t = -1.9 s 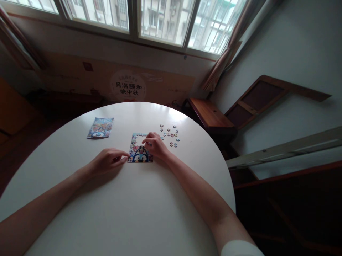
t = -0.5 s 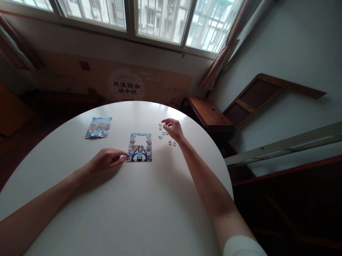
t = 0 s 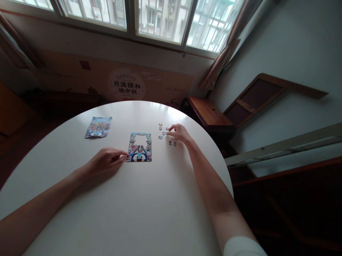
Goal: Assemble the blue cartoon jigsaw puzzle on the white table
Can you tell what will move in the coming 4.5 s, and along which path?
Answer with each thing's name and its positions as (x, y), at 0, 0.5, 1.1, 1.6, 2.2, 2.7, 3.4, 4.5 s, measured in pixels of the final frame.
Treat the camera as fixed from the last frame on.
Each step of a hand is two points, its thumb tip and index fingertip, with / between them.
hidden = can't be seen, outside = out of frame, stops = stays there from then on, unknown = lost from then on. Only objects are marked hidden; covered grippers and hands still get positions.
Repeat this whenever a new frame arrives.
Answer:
small jigsaw piece: (167, 133) (167, 133) (149, 139) (145, 145) stops
right hand: (168, 133)/(169, 131) (168, 133)/(169, 132) (149, 140)/(150, 138) (146, 146)/(145, 145) (146, 146)/(145, 146) (146, 146)/(144, 146) (146, 146)/(145, 148) (152, 146)/(145, 149)

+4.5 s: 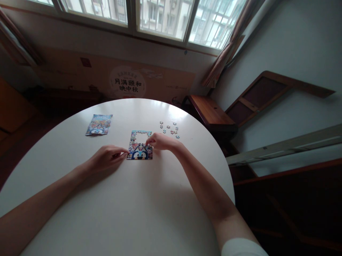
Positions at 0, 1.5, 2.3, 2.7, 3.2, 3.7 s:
right hand: (152, 144)/(145, 147) (151, 144)/(143, 145) (147, 147)/(150, 149) (147, 147)/(154, 149) (148, 147)/(153, 150) (148, 148)/(150, 150)

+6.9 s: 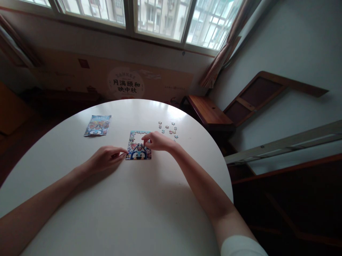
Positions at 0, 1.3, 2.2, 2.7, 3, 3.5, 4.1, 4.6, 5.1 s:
small jigsaw piece: (167, 127) (167, 127) (167, 128) (167, 128) (167, 127) (158, 125) (139, 139) stops
right hand: (148, 144)/(142, 145) (167, 128)/(167, 127) (167, 129)/(169, 128) (168, 128)/(169, 128) (168, 128)/(168, 128) (160, 125)/(157, 125) (143, 141)/(138, 139) stops

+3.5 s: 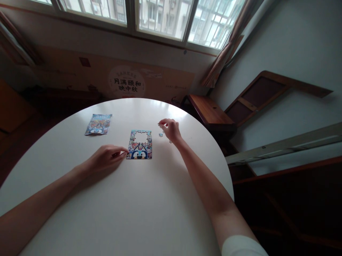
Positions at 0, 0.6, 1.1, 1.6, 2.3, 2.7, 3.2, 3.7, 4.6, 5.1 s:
small jigsaw piece: (159, 124) (140, 138) (140, 139) stops
right hand: (161, 125)/(158, 125) (143, 140)/(139, 139) (142, 141)/(139, 140) (142, 141)/(139, 140) (144, 140)/(140, 142) (143, 141)/(139, 143) (144, 140)/(141, 142) stops

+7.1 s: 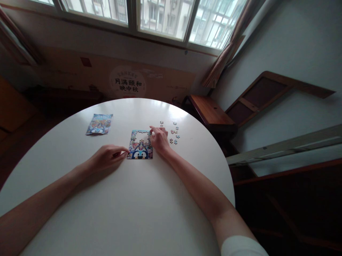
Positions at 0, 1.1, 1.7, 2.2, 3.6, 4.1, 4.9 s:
left hand: (126, 155)/(128, 154) (125, 157)/(128, 156) (125, 159)/(128, 161) (125, 158)/(130, 159) (126, 157)/(128, 160) (125, 157)/(130, 157) (124, 156)/(112, 160)
right hand: (153, 136)/(148, 126) (153, 135)/(148, 130) (153, 135)/(148, 130) (153, 135)/(148, 130) (153, 135)/(147, 131) (155, 132)/(149, 128) (187, 125)/(182, 124)

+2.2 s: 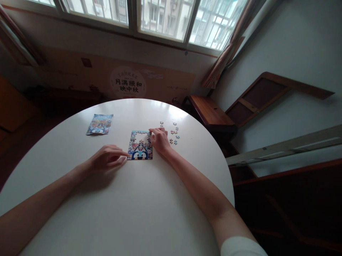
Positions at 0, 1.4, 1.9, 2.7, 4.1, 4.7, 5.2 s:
left hand: (125, 158)/(130, 159) (126, 157)/(128, 160) (125, 157)/(130, 157) (124, 156)/(112, 160) stops
right hand: (153, 135)/(148, 130) (153, 136)/(147, 131) (155, 132)/(149, 128) (186, 125)/(182, 124) (182, 124)/(179, 125) (173, 128)/(174, 128) (170, 133)/(172, 131)

